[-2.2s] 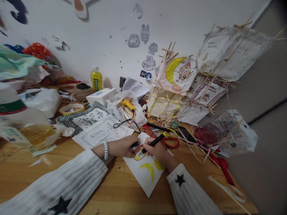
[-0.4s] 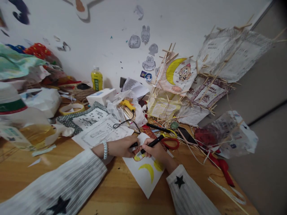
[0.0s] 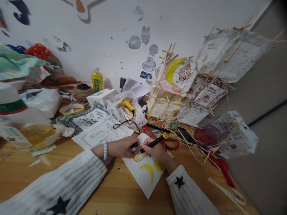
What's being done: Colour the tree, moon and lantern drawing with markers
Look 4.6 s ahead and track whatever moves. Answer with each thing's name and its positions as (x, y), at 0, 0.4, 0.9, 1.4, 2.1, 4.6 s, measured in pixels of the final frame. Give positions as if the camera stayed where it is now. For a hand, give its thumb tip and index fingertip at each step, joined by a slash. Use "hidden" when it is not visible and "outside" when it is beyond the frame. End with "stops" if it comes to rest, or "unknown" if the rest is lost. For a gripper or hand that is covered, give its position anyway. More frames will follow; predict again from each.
black marker with yellow tip: (152, 145) (153, 143) (153, 143) (153, 144) (153, 145) (161, 141)
tree, moon and lantern drawing: (146, 165) (146, 165) (146, 165) (146, 165) (146, 166) (132, 161)
black marker cap: (135, 145) (135, 145) (134, 145) (134, 145) (134, 145) (132, 138)
left hand: (133, 156)/(136, 150) (133, 156)/(136, 150) (133, 156)/(137, 150) (133, 156)/(136, 150) (133, 156)/(137, 150) (138, 141)/(135, 142)
right hand: (142, 147)/(144, 150) (142, 146)/(145, 149) (142, 146)/(145, 149) (143, 147)/(145, 150) (142, 148)/(144, 151) (154, 135)/(151, 129)

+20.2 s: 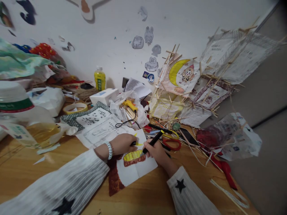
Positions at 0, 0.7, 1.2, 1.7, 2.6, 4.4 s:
black marker with yellow tip: (152, 142) (153, 142) (153, 142) (150, 145) (150, 146) (181, 138)
tree, moon and lantern drawing: (133, 161) (133, 160) (133, 160) (133, 160) (133, 161) (144, 157)
black marker cap: (134, 143) (133, 143) (133, 143) (133, 143) (133, 143) (128, 135)
left hand: (136, 148)/(135, 145) (135, 147)/(134, 145) (134, 147)/(133, 146) (135, 147)/(133, 146) (135, 147)/(133, 146) (126, 143)/(133, 140)
right hand: (144, 143)/(145, 150) (143, 142)/(144, 147) (143, 142)/(143, 146) (140, 145)/(140, 148) (141, 147)/(141, 152) (177, 130)/(168, 124)

